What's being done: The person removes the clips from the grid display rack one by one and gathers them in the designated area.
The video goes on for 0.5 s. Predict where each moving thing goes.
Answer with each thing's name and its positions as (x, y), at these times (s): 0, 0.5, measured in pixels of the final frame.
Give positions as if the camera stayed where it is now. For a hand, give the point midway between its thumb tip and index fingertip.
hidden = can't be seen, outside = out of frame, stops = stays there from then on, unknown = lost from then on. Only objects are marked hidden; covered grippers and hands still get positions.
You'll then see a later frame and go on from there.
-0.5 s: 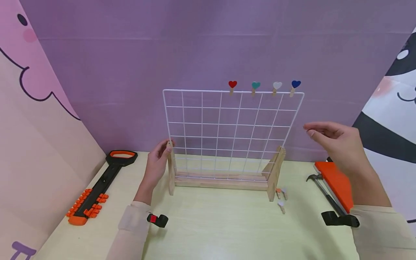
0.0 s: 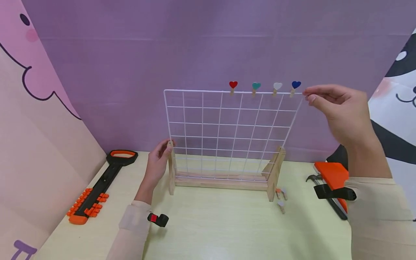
right hand: (311, 97) (297, 78)

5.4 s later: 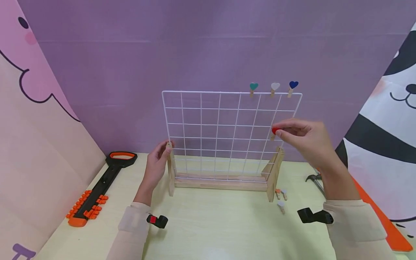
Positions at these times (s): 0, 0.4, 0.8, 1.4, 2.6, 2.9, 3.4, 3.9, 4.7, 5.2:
red heart clip: (274, 133) (283, 151) (289, 171) (292, 188) (291, 204) stops
right hand: (281, 131) (289, 149) (294, 167) (296, 182) (293, 199) (292, 200) (291, 199) (291, 199) (300, 184) (301, 152)

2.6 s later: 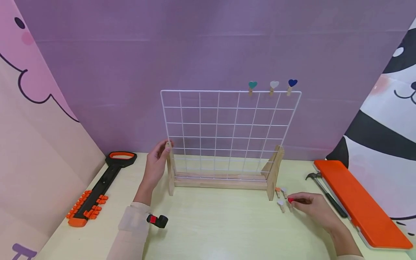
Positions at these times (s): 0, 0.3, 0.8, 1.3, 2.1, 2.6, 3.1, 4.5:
right hand: (293, 198) (292, 198) (291, 198) (291, 197) (300, 182) (301, 151) (303, 124) (276, 76)

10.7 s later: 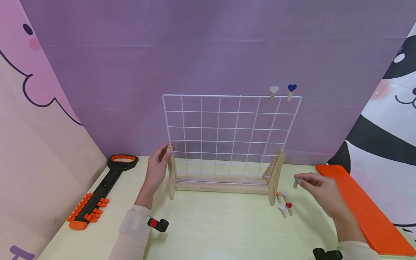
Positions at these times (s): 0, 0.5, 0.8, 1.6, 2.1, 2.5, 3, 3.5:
teal heart clip: (296, 183) (294, 192) (294, 194) (292, 196) stops
right hand: (301, 177) (299, 184) (299, 187) (295, 190) (295, 190) (300, 184) (314, 151) (316, 112)

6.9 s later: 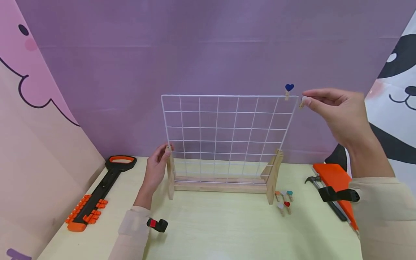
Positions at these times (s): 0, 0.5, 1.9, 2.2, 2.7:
white heart clip: (304, 101) (301, 133) (298, 185) (298, 190) (296, 204)
right hand: (309, 101) (307, 130) (302, 180) (301, 184) (298, 197)

